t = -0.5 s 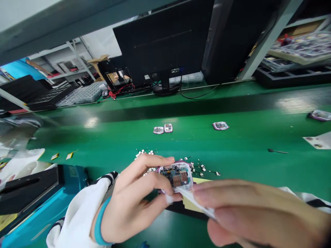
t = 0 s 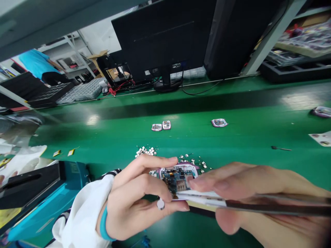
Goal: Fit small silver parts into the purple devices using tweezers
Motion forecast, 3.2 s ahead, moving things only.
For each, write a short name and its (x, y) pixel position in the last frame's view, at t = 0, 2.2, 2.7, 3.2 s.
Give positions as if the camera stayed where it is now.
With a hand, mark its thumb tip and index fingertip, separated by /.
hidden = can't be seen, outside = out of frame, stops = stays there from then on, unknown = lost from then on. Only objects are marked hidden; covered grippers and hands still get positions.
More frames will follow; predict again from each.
white-tipped metal tweezers: (243, 204) hidden hidden (242, 170)
purple device with open circuit board: (179, 180) (179, 187) (97, 122) (103, 130)
left hand: (181, 205)/(171, 200) (186, 222)/(176, 193) (118, 118)/(116, 118) (139, 133)/(138, 119)

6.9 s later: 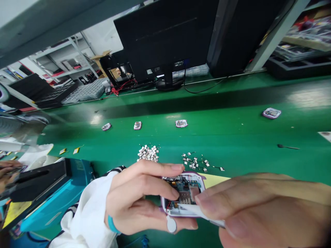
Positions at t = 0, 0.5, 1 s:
purple device with open circuit board: (184, 194) (138, 118) (124, 125)
left hand: (190, 222)/(175, 197) (139, 126)/(130, 126) (127, 129)/(128, 120)

